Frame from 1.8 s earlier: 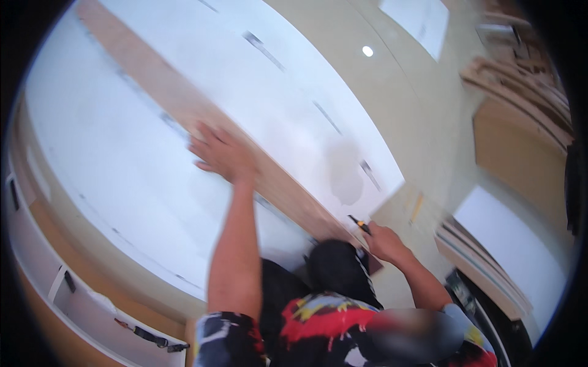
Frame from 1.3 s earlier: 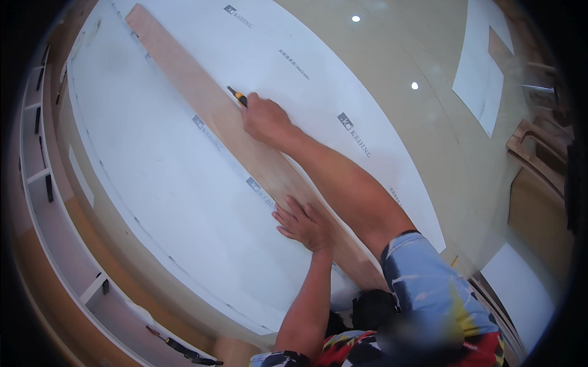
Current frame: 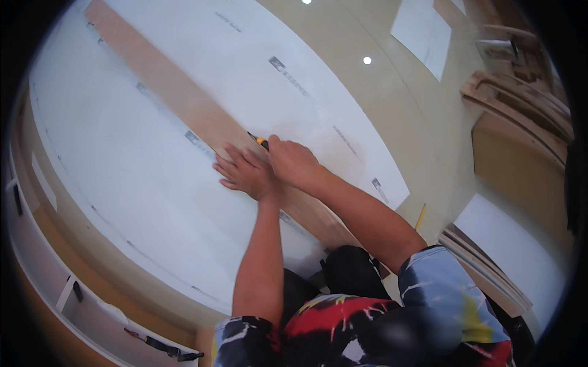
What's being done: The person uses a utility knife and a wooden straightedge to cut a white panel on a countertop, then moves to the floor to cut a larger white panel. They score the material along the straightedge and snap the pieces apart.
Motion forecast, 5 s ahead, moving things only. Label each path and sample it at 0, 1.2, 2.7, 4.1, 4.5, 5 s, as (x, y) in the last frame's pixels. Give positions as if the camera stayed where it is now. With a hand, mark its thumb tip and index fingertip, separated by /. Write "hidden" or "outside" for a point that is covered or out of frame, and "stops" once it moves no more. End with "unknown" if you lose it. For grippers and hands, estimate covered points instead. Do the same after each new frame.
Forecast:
yellow and black utility knife: (261, 141) (366, 251) (174, 63) (368, 249) (270, 124) (174, 62)
left hand: (245, 149)/(225, 145) (234, 146)/(212, 142) (251, 156)/(230, 152) (239, 148)/(218, 141) (243, 150)/(222, 146) (251, 157)/(230, 153)
right hand: (272, 155)/(278, 152) (368, 259)/(374, 256) (189, 78)/(189, 73) (373, 260)/(378, 258) (273, 136)/(282, 134) (185, 76)/(188, 70)

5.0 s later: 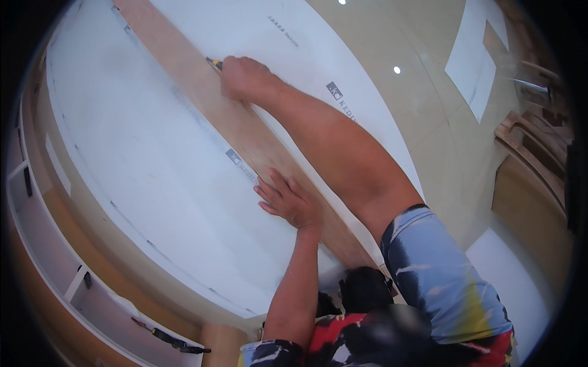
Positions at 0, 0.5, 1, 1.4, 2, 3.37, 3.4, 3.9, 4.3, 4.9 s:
yellow and black utility knife: (217, 64) (325, 191) (380, 269) (381, 270) (400, 277) (304, 170) (305, 171) (383, 271) (412, 270) (461, 276)
long white laminate panel strip: (276, 50) (276, 50) (276, 50) (276, 50) (276, 50) (276, 50) (276, 50) (276, 50) (276, 50) (363, 177)
left hand: (291, 179)/(269, 171) (286, 173)/(265, 163) (278, 168)/(254, 157) (278, 168)/(255, 157) (276, 166)/(253, 155) (280, 171)/(257, 161) (280, 171)/(258, 160) (278, 165)/(255, 154) (277, 170)/(254, 159) (276, 169)/(252, 159)
right hand: (229, 83)/(232, 75) (333, 207)/(339, 201) (381, 277)/(386, 275) (383, 279)/(387, 277) (395, 281)/(399, 282) (314, 186)/(316, 183) (315, 185)/(317, 182) (384, 276)/(388, 274) (401, 277)/(406, 277) (445, 274)/(448, 268)

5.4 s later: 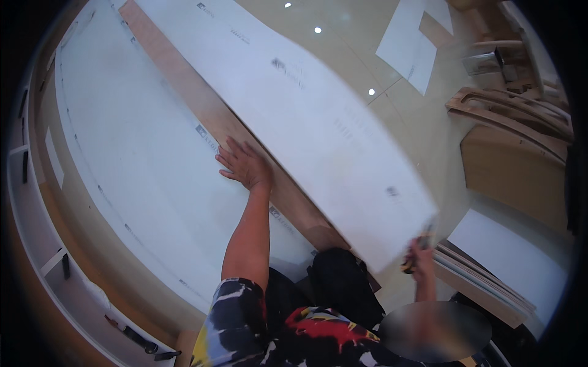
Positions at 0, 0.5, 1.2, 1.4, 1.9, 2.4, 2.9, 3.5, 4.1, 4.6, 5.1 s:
yellow and black utility knife: (423, 242) (353, 180) (182, 46) (175, 45) (172, 41) (171, 40) (325, 143) (378, 235) (361, 221) (382, 213) (362, 297)
long white laminate panel strip: (294, 110) (218, 35) (218, 35) (218, 35) (218, 35) (218, 35) (218, 35) (218, 35) (302, 109) (360, 160) (352, 199)
left hand: (245, 144)/(227, 139) (197, 91)/(182, 92) (199, 98)/(183, 100) (200, 99)/(185, 101) (202, 99)/(186, 100) (201, 97)/(187, 99) (198, 99)/(183, 100) (206, 100)/(188, 95) (234, 297)/(224, 291) (230, 303)/(218, 294) (246, 294)/(234, 284)
right hand: (417, 243)/(417, 245) (348, 189)/(350, 188) (183, 52)/(190, 55) (179, 51)/(184, 54) (178, 49)/(181, 50) (177, 48)/(182, 47) (311, 149)/(319, 150) (367, 227)/(372, 232) (352, 217)/(362, 207) (368, 230)/(372, 209) (354, 304)/(358, 301)

